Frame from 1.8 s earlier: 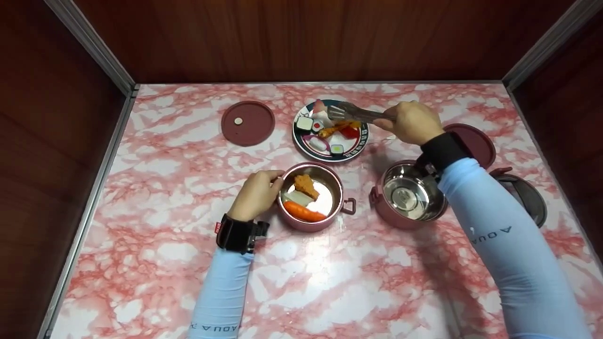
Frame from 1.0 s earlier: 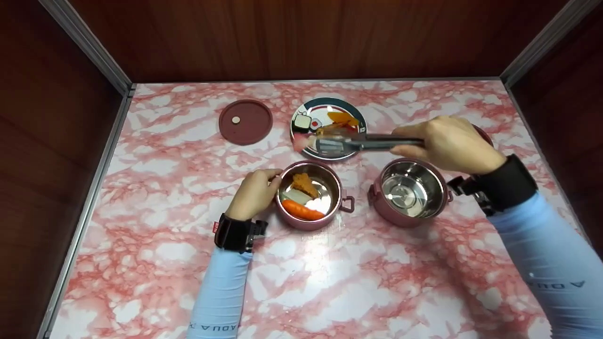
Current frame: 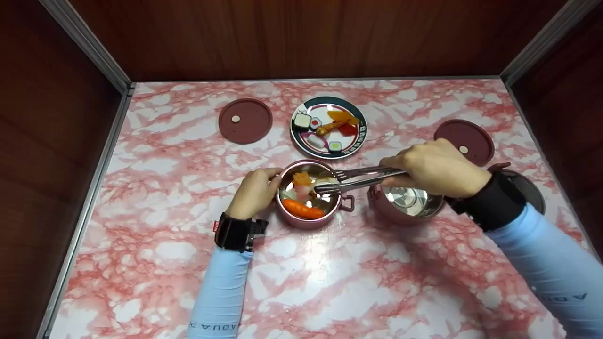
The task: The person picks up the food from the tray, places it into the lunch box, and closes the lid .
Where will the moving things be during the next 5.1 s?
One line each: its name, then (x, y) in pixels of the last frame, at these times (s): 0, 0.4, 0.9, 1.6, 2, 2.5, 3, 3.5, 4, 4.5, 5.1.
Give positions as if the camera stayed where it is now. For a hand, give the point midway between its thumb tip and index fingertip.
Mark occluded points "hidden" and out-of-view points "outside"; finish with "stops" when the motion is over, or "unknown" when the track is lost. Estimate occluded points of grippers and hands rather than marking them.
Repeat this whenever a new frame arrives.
metal tongs: (364, 178) (359, 167) (354, 175) (359, 186) (354, 188) (356, 187) (372, 166) (385, 141) (380, 132) (372, 137) (369, 141)
pink and white shrimp sushi: (313, 187) (318, 183) (305, 177) (311, 200) stops
right hand: (392, 178) (390, 163) (385, 180) (383, 191) (381, 192) (384, 191) (397, 174) (409, 149) (401, 139) (394, 144) (390, 147)

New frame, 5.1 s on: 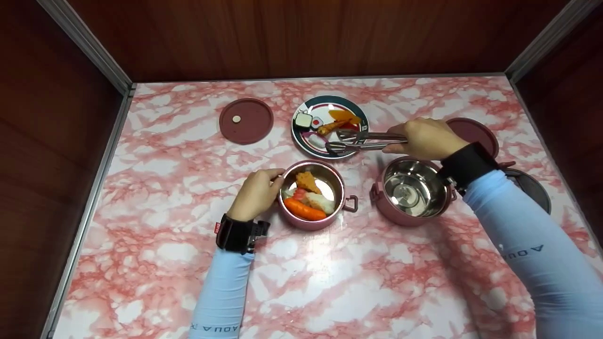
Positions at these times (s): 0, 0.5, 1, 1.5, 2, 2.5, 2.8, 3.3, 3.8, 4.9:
metal tongs: (371, 140) (371, 141) (377, 139) (375, 152) (367, 177) (365, 187) (364, 188) (360, 193) (362, 190) (421, 145)
small sushi roll with green center: (337, 145) (338, 143) (339, 139) (333, 137) (324, 165) (326, 179) (326, 180) (328, 188) stops
right hand: (392, 147) (392, 147) (394, 144) (397, 159) (391, 185) (386, 194) (387, 194) (380, 195) (382, 192) (445, 161)

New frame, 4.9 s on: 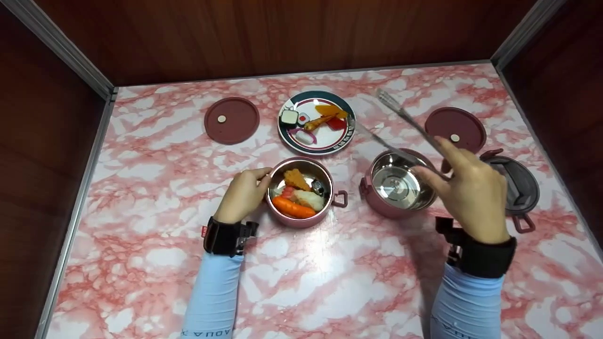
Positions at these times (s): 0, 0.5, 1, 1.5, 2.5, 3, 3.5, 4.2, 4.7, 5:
metal tongs: (405, 137) (434, 131) (437, 134) (389, 129) (344, 118) (361, 111) (399, 134) (441, 180) (439, 195) (433, 198)
golden brown chicken wing: (319, 121) (319, 121) (319, 121) (319, 121) (320, 121) (325, 108) (358, 116) (399, 158) (391, 176) (387, 179)
left hand: (278, 170) (278, 169) (279, 170) (278, 169) (278, 169) (276, 163) (371, 177) (378, 173) (376, 174) (370, 176)
right hand: (429, 152) (456, 147) (459, 148) (414, 132) (369, 117) (378, 112) (426, 140) (465, 188) (457, 200) (452, 202)

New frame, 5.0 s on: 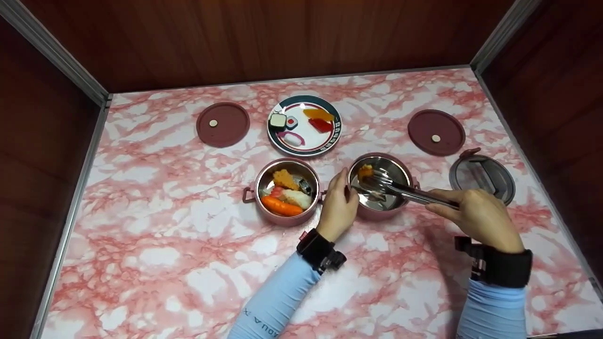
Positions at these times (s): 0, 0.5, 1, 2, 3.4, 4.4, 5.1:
metal tongs: (413, 194) (405, 194) (401, 193) (404, 164) (320, 134) (349, 134) (411, 166)
golden brown chicken wing: (370, 177) (361, 181) (357, 189) (360, 199) stops
purple and white octopus sushi: (292, 138) (292, 138) (292, 138) (292, 138) (292, 138) (300, 123) (364, 144)
right hand: (430, 198) (421, 198) (419, 198) (425, 170) (339, 136) (368, 138) (436, 174)

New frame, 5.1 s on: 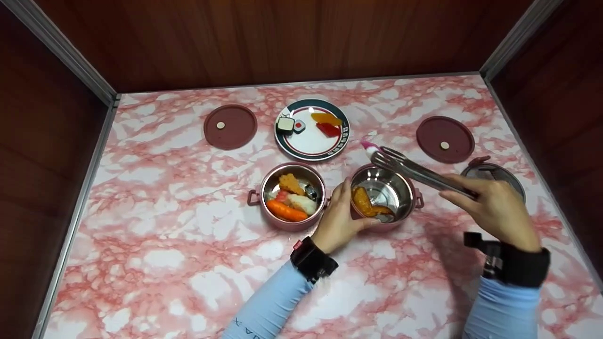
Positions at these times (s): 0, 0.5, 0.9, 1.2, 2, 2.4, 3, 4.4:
metal tongs: (421, 173) (430, 195) (425, 198) (425, 199) (433, 198) (424, 181) (421, 153) (314, 119)
purple and white octopus sushi: (373, 150) (379, 176) (377, 183) (376, 185) (374, 194) stops
left hand: (367, 194) (366, 194) (367, 194) (367, 194) (367, 194) (367, 193) (296, 147) (285, 139)
right hand: (447, 182) (454, 201) (447, 205) (446, 205) (446, 201) (447, 190) (443, 160) (332, 122)

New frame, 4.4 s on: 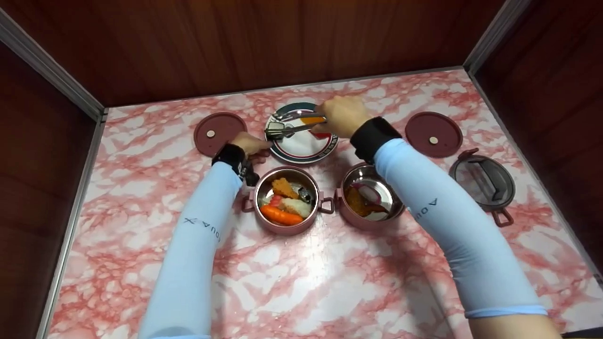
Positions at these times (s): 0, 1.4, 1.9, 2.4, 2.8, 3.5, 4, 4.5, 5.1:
metal tongs: (302, 122) (386, 138) (429, 183) (428, 194) (422, 198) (414, 199) (415, 206) (416, 196) (378, 117)
large black sushi roll with pale top: (275, 130) (341, 131) (376, 171) (380, 182) (374, 187) (363, 194) (361, 204) stops
right hand: (320, 124) (410, 140) (447, 184) (449, 197) (443, 202) (434, 202) (434, 210) (438, 198) (393, 121)

